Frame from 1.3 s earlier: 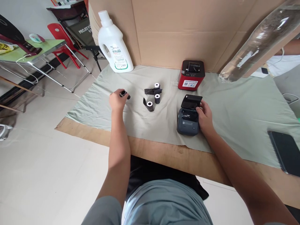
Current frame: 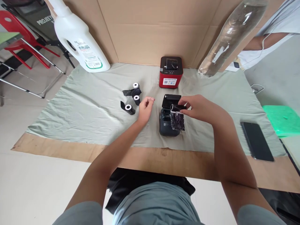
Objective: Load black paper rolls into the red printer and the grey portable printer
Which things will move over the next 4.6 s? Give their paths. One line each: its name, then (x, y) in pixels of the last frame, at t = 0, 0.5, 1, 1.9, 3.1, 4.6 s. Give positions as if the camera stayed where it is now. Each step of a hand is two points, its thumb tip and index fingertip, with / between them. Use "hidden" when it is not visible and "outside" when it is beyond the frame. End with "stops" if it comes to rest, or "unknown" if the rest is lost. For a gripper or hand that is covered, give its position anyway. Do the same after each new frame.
black paper roll: (177, 112) (170, 116) (167, 115) hidden hidden hidden
grey portable printer: (169, 121) (169, 121) (169, 121) (169, 122) (206, 100) (211, 102)
red printer: (171, 72) (171, 72) (171, 72) (171, 72) (171, 72) (170, 104)
left hand: (154, 97)/(153, 103) (156, 98)/(154, 104) (156, 99)/(155, 105) (166, 113)/(166, 107) (162, 113)/(169, 104) unknown
right hand: (182, 110)/(179, 109) (175, 112)/(171, 111) (174, 114)/(171, 114) (177, 116)/(173, 112) (196, 111)/(230, 92) (173, 117)/(182, 99)

